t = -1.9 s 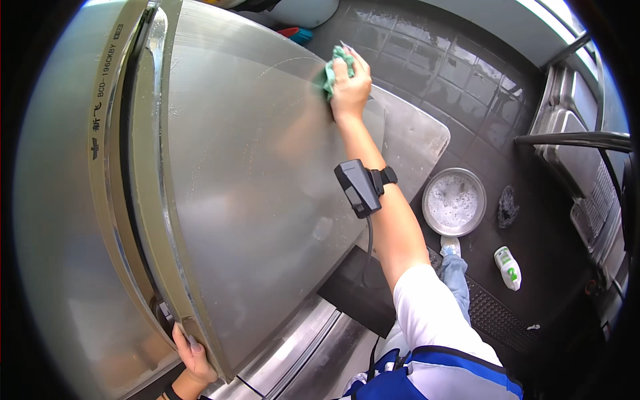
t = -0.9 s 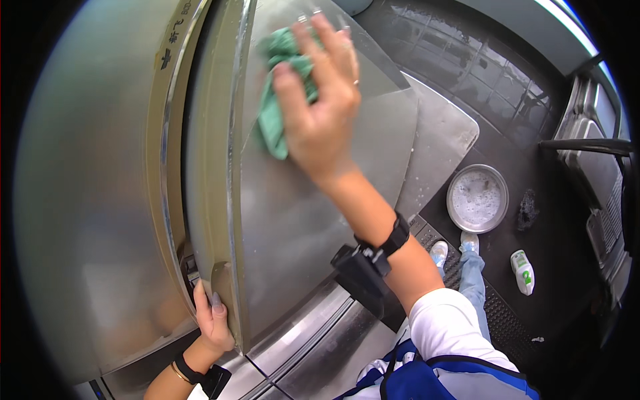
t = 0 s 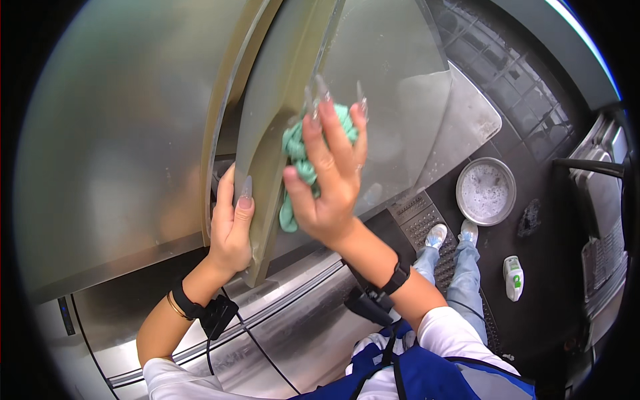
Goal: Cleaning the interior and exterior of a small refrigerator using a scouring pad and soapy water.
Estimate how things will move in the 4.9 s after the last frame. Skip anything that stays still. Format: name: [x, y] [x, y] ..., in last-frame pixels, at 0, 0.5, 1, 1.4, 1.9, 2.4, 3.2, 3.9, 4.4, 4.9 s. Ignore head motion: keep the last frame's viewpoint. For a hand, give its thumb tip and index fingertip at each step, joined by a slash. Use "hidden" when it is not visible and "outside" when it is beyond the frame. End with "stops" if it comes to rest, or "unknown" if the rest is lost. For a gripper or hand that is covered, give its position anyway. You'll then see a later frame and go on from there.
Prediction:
green cloth: [305, 160] [293, 205] [302, 211] [314, 208] [359, 144] [394, 119] outside [419, 30] [441, 64] [421, 101]
lower refrigerator door: [360, 110] [351, 144] [337, 166] [351, 144] [347, 111] [335, 92] [322, 101] [305, 97] [319, 100] [334, 104]
left hand: [249, 193]/[246, 157] [247, 184]/[248, 152] [245, 175]/[252, 145] [233, 185]/[235, 158] [221, 199]/[220, 174] [220, 206]/[219, 186] [195, 215]/[197, 194] [180, 213]/[180, 193] unknown
right hand: [298, 162]/[315, 114] [289, 208]/[309, 168] [302, 215]/[325, 181] [307, 210]/[326, 178] [348, 147]/[370, 119] [399, 110]/[411, 101] outside [428, 21]/[429, 14] [451, 60]/[449, 56] [426, 100]/[434, 90]

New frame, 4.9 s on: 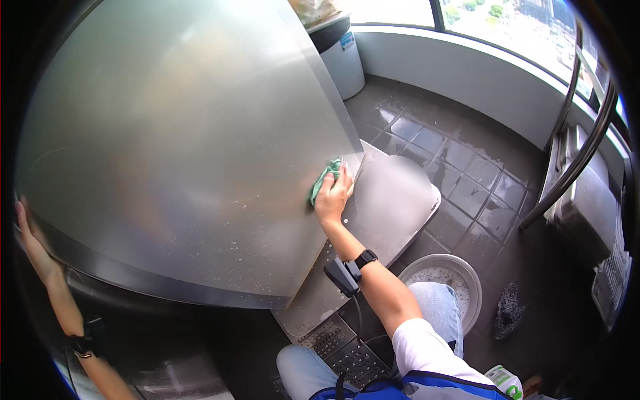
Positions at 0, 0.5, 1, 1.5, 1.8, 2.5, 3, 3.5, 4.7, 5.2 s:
green cloth: [325, 178] [339, 174] [344, 140] [237, 191] [296, 243] [302, 263] [311, 274] [183, 273] [224, 336] outside
lower refrigerator door: [200, 160] [212, 176] [234, 177] [262, 159] [254, 158] [268, 187] [271, 197] [271, 212] [342, 174] [448, 126]
right hand: [330, 175]/[342, 164] [345, 166]/[355, 159] [348, 132]/[355, 122] [235, 194]/[236, 157] [295, 240]/[310, 219] [305, 257]/[316, 237] [313, 270]/[326, 252] [202, 286]/[186, 280] [230, 339]/[213, 318] unknown

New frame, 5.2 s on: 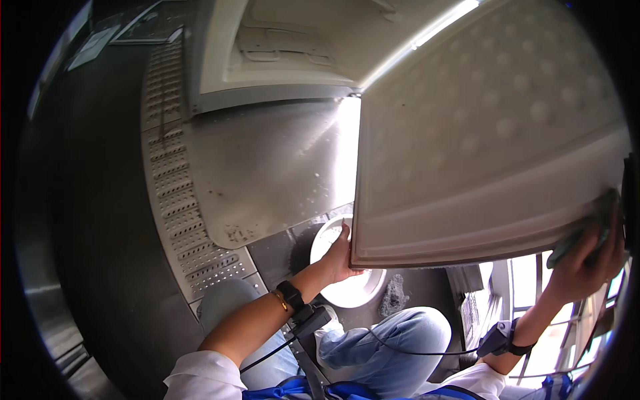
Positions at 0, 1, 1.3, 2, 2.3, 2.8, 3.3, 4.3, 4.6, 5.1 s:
green cloth: [585, 232] [541, 220] [472, 235] [468, 241] [558, 222] [434, 236] [451, 245] [387, 209] [370, 195] [317, 208]
lower refrigerator door: [485, 145] [496, 167] [497, 170] [480, 172] [480, 170] [475, 169] [472, 176] [495, 143] stops
left hand: [344, 220]/[368, 238] [387, 224]/[408, 230] [391, 225]/[411, 231] [393, 225]/[411, 231] [393, 224]/[413, 230] [386, 225]/[410, 231] [385, 223]/[410, 232] [350, 222]/[351, 226] [328, 197]/[344, 205] [306, 183]/[327, 179]
right hand: [602, 226]/[612, 205] [544, 223]/[550, 199] [459, 247]/[460, 230] [456, 250]/[459, 235] [555, 218]/[564, 200] [424, 257]/[423, 244] [437, 259]/[436, 240] [400, 204]/[399, 190] [375, 183]/[367, 174] [313, 212]/[311, 187]

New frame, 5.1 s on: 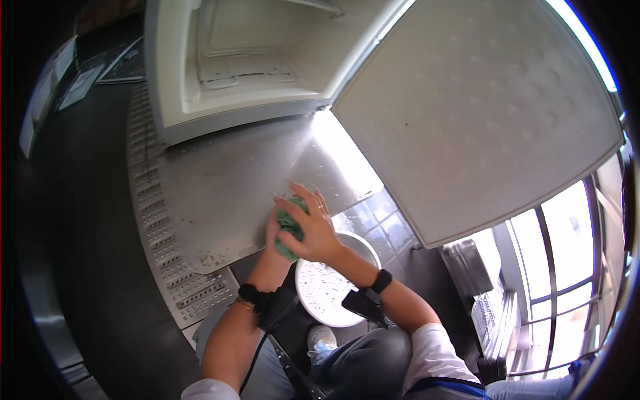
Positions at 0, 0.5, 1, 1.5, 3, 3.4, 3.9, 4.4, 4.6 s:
green cloth: [291, 226] [322, 239] [346, 241] hidden [374, 236] [359, 253] [400, 226] [594, 238] [611, 164]
left hand: [280, 202]/[301, 195] [321, 211]/[341, 206] [343, 230]/[358, 227] [349, 238]/[362, 234] [368, 233]/[354, 229] [356, 209]/[354, 224] [324, 209]/[317, 207] [339, 277]/[332, 268] [344, 262]/[334, 254]
right hand: [284, 230]/[280, 205] [312, 242]/[313, 227] [336, 238]/[338, 236] [347, 241]/[352, 243] [395, 206]/[388, 220] [401, 226]/[383, 230] [443, 226]/[426, 213] [616, 231]/[611, 214] [609, 145]/[616, 140]

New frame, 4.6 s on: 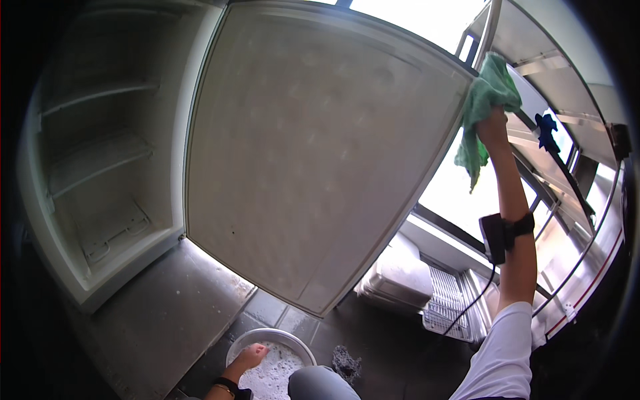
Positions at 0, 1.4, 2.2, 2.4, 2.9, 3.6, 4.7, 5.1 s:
green cloth: [486, 110] [397, 197] [369, 135] [359, 129] [347, 173] [358, 158] [289, 172] [268, 77]
lower refrigerator door: [315, 150] [318, 154] [314, 158] [309, 163] [311, 168] [321, 166] [321, 156] [314, 146]
left hand: [271, 352]/[263, 347] [254, 264]/[275, 255] [265, 264]/[279, 256] [265, 262]/[279, 255] [266, 262]/[279, 253] [269, 262]/[282, 253] [259, 265]/[275, 252] [264, 269]/[278, 256]
right hand: [472, 93]/[482, 78] [373, 201]/[382, 182] [360, 142]/[364, 137] [350, 132]/[367, 101] [343, 176]/[353, 141] [336, 160]/[339, 132] [294, 166]/[287, 137] [259, 69]/[263, 43]

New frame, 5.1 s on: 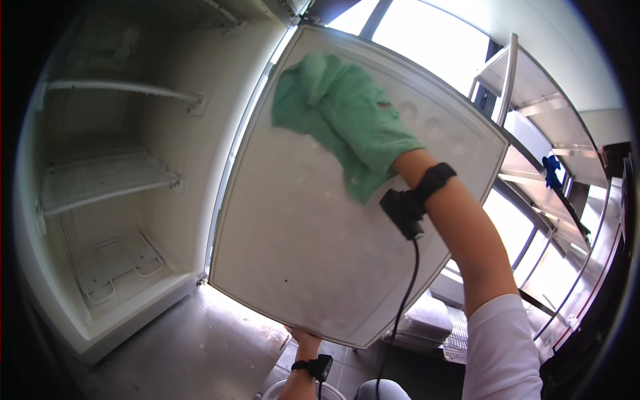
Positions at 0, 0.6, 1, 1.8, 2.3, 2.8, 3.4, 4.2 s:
green cloth: [342, 115] [421, 132] [420, 142] [493, 161] [493, 164] [371, 99] [478, 154] [437, 165]
lower refrigerator door: [340, 190] [350, 187] [341, 191] [331, 191] [421, 114] stops
left hand: [283, 318]/[298, 303] [285, 316]/[298, 305] [279, 315]/[293, 306] [287, 353]/[281, 341] [192, 346]/[192, 351] unknown
right hand: [337, 104]/[340, 76] [403, 128]/[411, 98] [422, 129]/[425, 111] [476, 140]/[471, 126] [470, 152]/[458, 144] [352, 78]/[346, 78] [463, 148]/[446, 130] [406, 124]/[406, 144]

